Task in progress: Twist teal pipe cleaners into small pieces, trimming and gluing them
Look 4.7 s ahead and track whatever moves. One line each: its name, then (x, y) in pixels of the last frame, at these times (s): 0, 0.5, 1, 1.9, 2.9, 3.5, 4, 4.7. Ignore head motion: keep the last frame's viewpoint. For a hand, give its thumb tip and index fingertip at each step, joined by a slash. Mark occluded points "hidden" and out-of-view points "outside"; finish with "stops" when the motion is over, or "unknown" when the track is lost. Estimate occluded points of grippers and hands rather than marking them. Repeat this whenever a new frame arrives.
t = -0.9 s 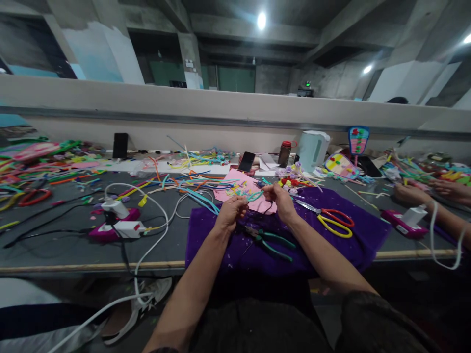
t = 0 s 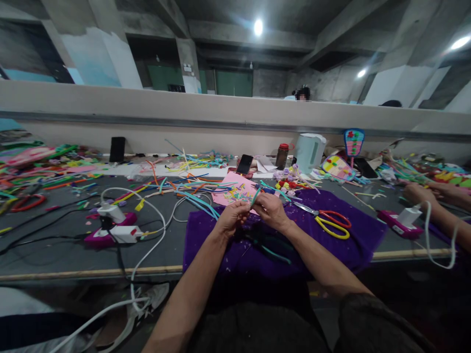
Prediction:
teal pipe cleaner: (256, 197) (257, 196) (271, 214) (272, 196) (274, 199) (257, 187) (261, 210) (256, 201)
right hand: (254, 206)/(254, 209) (256, 203)/(259, 209) (263, 202)/(258, 194) (257, 208)/(261, 215) (256, 210)/(262, 216) (259, 204)/(256, 201) (256, 210)/(252, 209) (253, 206)/(260, 212)

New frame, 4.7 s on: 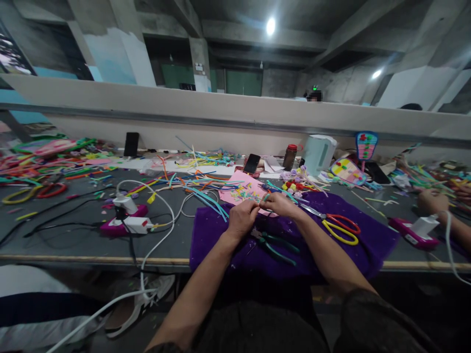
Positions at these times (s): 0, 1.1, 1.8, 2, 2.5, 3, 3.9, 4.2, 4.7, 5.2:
teal pipe cleaner: (263, 200) (261, 206) (275, 191) (277, 191) (275, 190) (270, 191) (266, 210) (269, 203) (272, 201) (267, 198)
left hand: (260, 209)/(261, 209) (257, 207)/(255, 211) (260, 204)/(259, 207) (251, 195)/(256, 204) (261, 208)/(258, 210) (260, 210)/(260, 211) (260, 210)/(257, 215) (262, 213)/(260, 216) (262, 214)/(259, 217) (262, 208)/(263, 209)
right hand: (260, 204)/(267, 211) (262, 209)/(256, 202) (263, 202)/(264, 209) (265, 201)/(266, 208) (263, 205)/(266, 211) (262, 207)/(268, 215) (265, 215)/(261, 202) (265, 215)/(259, 210) (266, 214)/(261, 213) (264, 204)/(266, 209)

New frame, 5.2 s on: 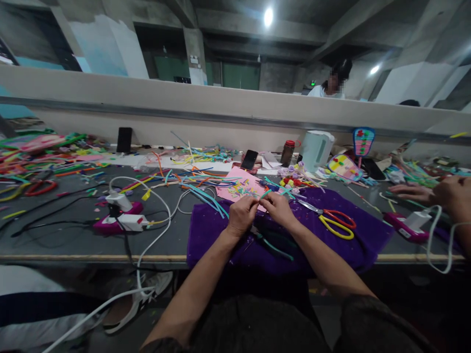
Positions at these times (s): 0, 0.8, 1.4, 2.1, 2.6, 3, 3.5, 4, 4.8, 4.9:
teal pipe cleaner: (264, 195) (264, 200) (262, 199) (278, 201) (274, 188) (269, 188) (264, 207) (262, 199) stops
right hand: (262, 201)/(263, 206) (265, 203)/(267, 208) (262, 205)/(261, 206) (261, 211)/(257, 206) (262, 204)/(264, 209) (262, 203)/(267, 210) (265, 210)/(259, 204) (261, 203)/(262, 206) (263, 199)/(264, 204) (263, 200)/(263, 203)

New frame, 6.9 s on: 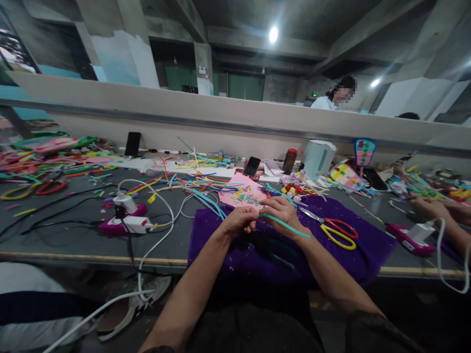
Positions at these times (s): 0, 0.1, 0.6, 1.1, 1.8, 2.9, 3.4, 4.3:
teal pipe cleaner: (282, 223) (282, 223) (280, 201) (277, 203) (265, 196) (264, 208) (264, 207) (273, 210)
right hand: (264, 216)/(258, 213) (263, 217)/(259, 214) (264, 210)/(267, 217) (263, 215)/(267, 220) (266, 212)/(263, 204) (265, 213)/(265, 217) (264, 211)/(267, 217) (265, 215)/(260, 215)

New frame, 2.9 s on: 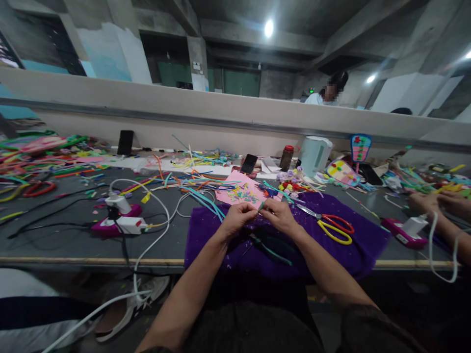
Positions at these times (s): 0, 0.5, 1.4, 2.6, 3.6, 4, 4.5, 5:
teal pipe cleaner: (261, 206) (261, 205) (269, 208) (264, 191) (256, 203) (271, 202) (267, 198) (266, 195)
right hand: (261, 211)/(262, 215) (261, 209)/(264, 215) (261, 213)/(256, 213) (262, 213)/(258, 207) (262, 210)/(261, 204) (259, 214)/(255, 204) (261, 214)/(259, 215) (261, 209)/(266, 214)

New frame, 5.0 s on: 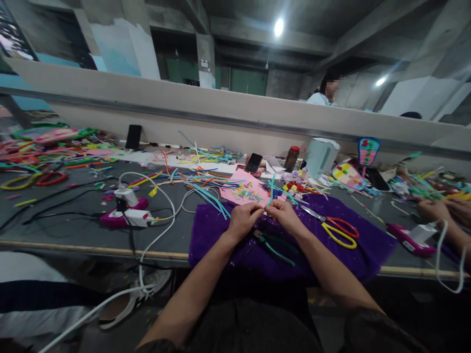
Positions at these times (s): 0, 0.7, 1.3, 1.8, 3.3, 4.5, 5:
teal pipe cleaner: (272, 194) (266, 214) (264, 209) (264, 208) (261, 213) (264, 212) (276, 223)
left hand: (263, 211)/(265, 211) (264, 216)/(262, 219) (262, 212)/(265, 210) (261, 211)/(259, 214) (252, 198)/(247, 205) (254, 202)/(252, 204) (263, 212)/(268, 208)

